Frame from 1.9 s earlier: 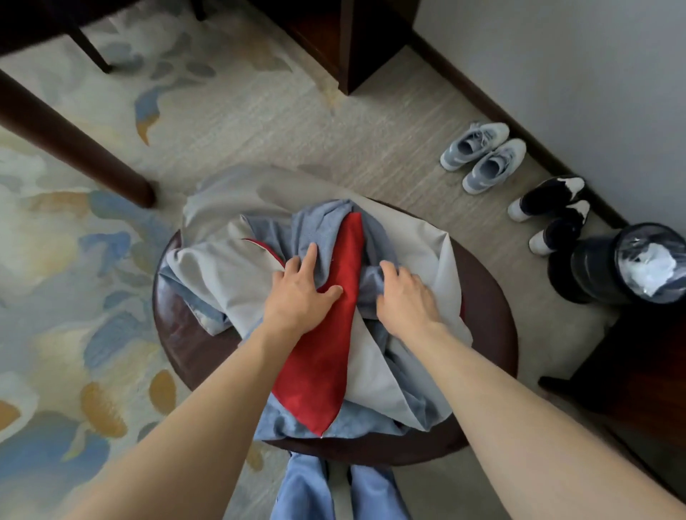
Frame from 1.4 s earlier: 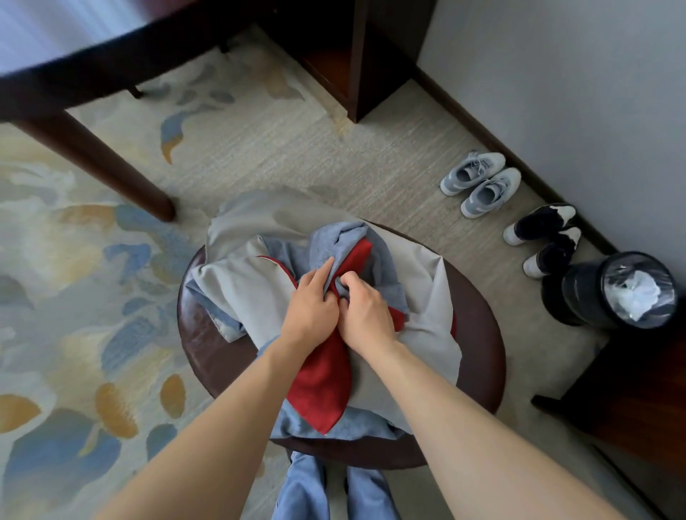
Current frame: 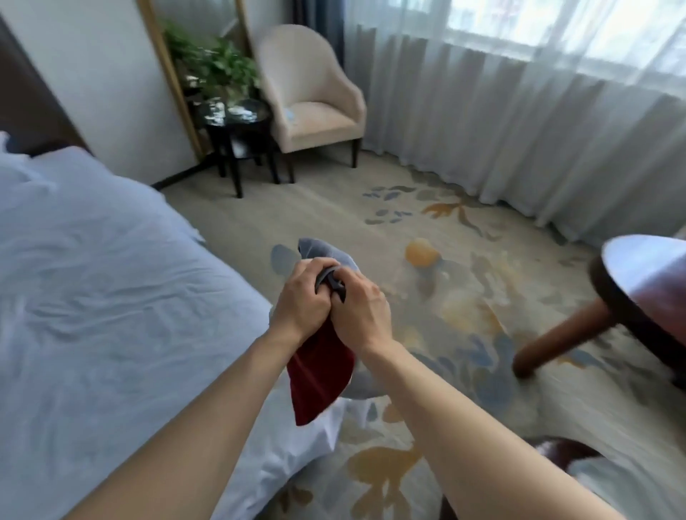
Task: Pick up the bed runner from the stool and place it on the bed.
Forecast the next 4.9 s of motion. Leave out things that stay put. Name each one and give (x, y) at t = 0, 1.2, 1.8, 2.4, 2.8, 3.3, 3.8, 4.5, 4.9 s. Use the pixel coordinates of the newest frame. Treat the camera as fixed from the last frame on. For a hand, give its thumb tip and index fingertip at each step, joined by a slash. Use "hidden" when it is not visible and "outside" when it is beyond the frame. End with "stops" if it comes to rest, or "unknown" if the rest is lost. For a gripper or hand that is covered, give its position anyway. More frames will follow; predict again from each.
blue, red and grey bed runner: (327, 343) (190, 376) (223, 369) (225, 338) stops
blue, red and grey bed runner: (622, 491) (622, 491) (622, 491) (622, 491) (622, 491) (622, 491) (622, 491) outside outside
left hand: (322, 283)/(335, 266) (47, 396)/(51, 380) (93, 373)/(88, 356) (316, 314)/(318, 287) (521, 462)/(518, 429) outside outside outside outside
right hand: (336, 290)/(326, 275) (53, 391)/(44, 391) (93, 372)/(95, 363) (371, 326)/(391, 309) outside outside outside outside outside

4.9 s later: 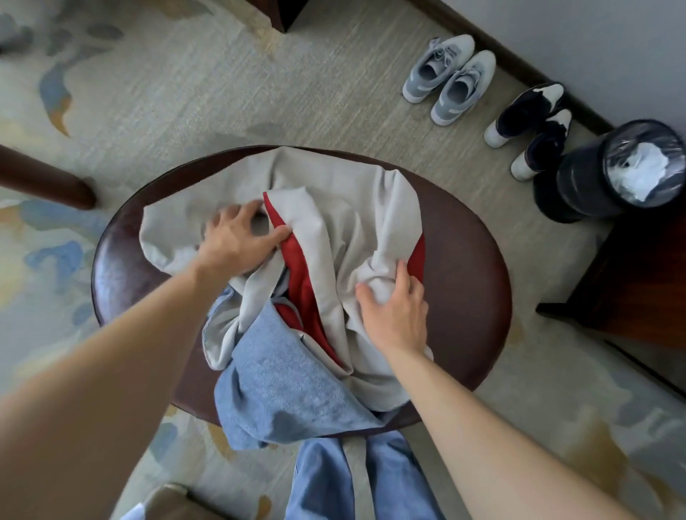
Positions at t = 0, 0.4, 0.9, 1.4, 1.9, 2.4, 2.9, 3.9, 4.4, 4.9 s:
blue, red and grey bed runner: (311, 284) (308, 302) (147, 280) hidden hidden hidden hidden hidden hidden hidden
left hand: (292, 231)/(265, 210) (310, 276)/(304, 270) (149, 258)/(111, 218) unknown
right hand: (359, 283)/(398, 259) (327, 279)/(344, 246) (187, 267)/(182, 188) unknown

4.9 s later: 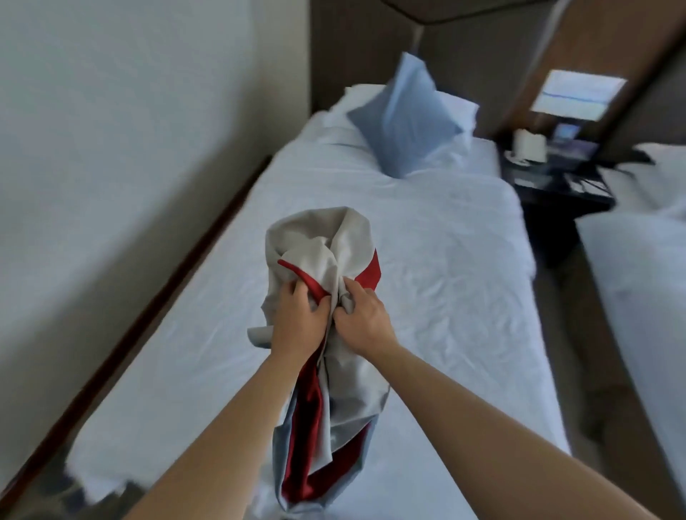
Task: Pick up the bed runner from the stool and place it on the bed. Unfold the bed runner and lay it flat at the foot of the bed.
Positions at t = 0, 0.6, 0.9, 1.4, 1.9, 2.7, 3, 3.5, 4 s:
blue, red and grey bed runner: (327, 348) (361, 357) (347, 379) (344, 370) (327, 358) (323, 354) (337, 346) (319, 337) (292, 316)
left hand: (326, 294)/(313, 284) (364, 331)/(357, 319) (340, 358)/(339, 345) (305, 357)/(293, 349) (226, 335)/(227, 334) (306, 384)/(304, 377) (238, 322)/(239, 323) (224, 313)/(228, 318) (215, 301)/(217, 293)
right hand: (341, 306)/(335, 278) (375, 337)/(377, 317) (344, 360)/(352, 347) (328, 344)/(326, 327) (300, 348)/(295, 334) (324, 342)/(317, 330) (307, 340)/(303, 322) (270, 326)/(269, 325) (232, 293)/(239, 306)

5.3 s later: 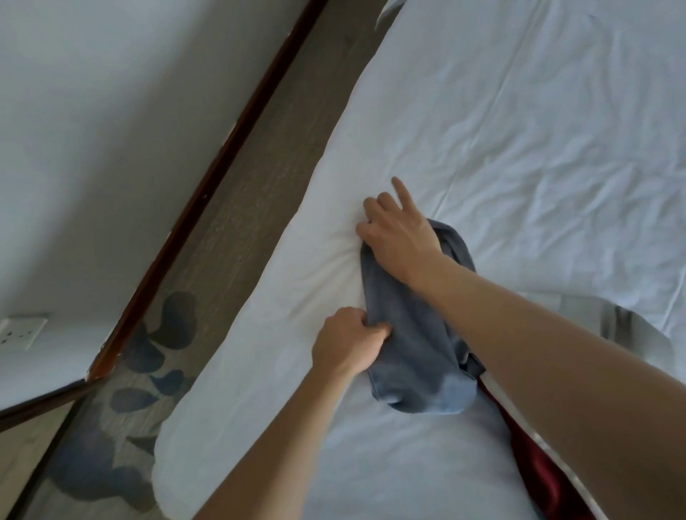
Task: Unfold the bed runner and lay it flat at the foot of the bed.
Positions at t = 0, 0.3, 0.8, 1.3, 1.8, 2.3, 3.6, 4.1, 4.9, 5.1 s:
blue, red and grey bed runner: (472, 370) (459, 349) (449, 345) (444, 340) (438, 336) (467, 359) (630, 463) (660, 481) outside outside
left hand: (379, 312)/(360, 331) (344, 238)/(333, 254) (310, 246)/(309, 253) (283, 232)/(286, 245) (251, 262)/(244, 267) (485, 298)/(506, 293) (655, 403)/(622, 351) outside outside outside
right hand: (384, 226)/(378, 225) (359, 232)/(343, 217) (356, 216)/(350, 217) (359, 208)/(353, 212) (365, 182)/(351, 179) (533, 303)/(526, 295) outside outside outside outside

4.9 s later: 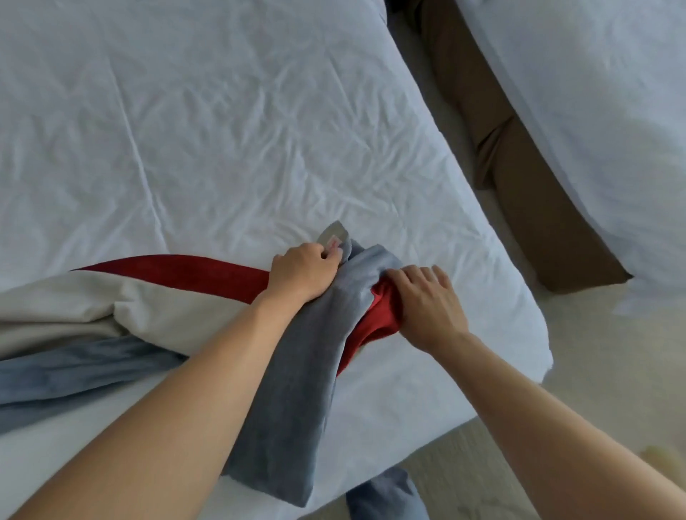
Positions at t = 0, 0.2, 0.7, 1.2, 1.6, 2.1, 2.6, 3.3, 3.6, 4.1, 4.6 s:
blue, red and grey bed runner: (214, 332) (235, 318) (436, 301) (403, 295) (390, 279) (373, 255) (331, 273) (289, 247) (257, 264) (265, 235) (243, 237)
left hand: (338, 250)/(327, 266) (373, 247)/(367, 259) (499, 191)/(493, 192) (435, 211)/(431, 214) (407, 178)/(408, 194) (386, 161)/(384, 165) (341, 231)/(329, 236) (252, 219)/(249, 223) (224, 217)/(222, 225) (228, 174)/(222, 180) (224, 234)/(211, 233)
right hand: (400, 309)/(391, 278) (420, 299)/(413, 291) (540, 263)/(523, 257) (456, 212)/(449, 207) (442, 188)/(428, 179) (426, 154)/(418, 157) (353, 210)/(339, 209) (316, 176)/(298, 170) (265, 220)/(259, 225) (294, 155)/(283, 151) (306, 132)/(296, 124)

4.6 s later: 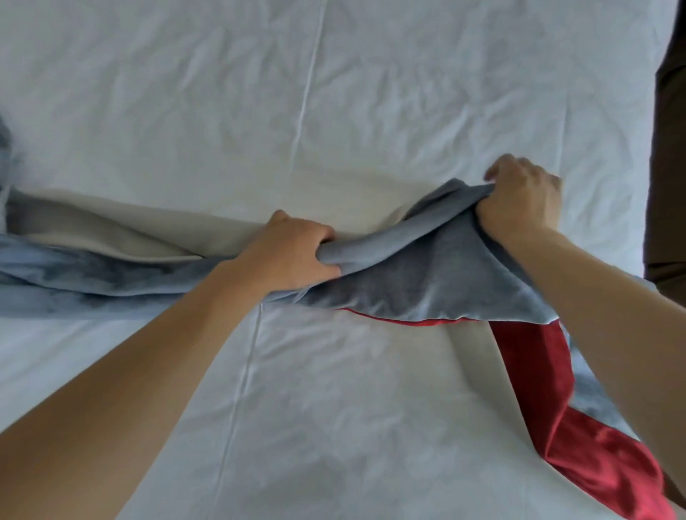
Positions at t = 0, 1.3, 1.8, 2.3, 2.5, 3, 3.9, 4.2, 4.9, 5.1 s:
blue, red and grey bed runner: (359, 273) (428, 223) (490, 210) (467, 234) (420, 239) (277, 229) (183, 286) (128, 269) (153, 214) (184, 215)
left hand: (344, 266)/(331, 253) (566, 265)/(560, 262) (628, 242)/(614, 237) (608, 250)/(605, 238) (538, 245)/(535, 234) (288, 288)/(292, 282) (42, 270)/(60, 261) (25, 178)/(35, 183) (151, 145)/(158, 137) (171, 136)/(177, 136)
right hand: (500, 196)/(490, 178) (606, 277)/(596, 276) (648, 271)/(640, 254) (642, 280)/(638, 269) (565, 275)/(559, 260) (350, 302)/(345, 301) (158, 258)/(167, 254) (147, 234)/(180, 247) (193, 141)/(209, 141) (251, 163)/(259, 163)

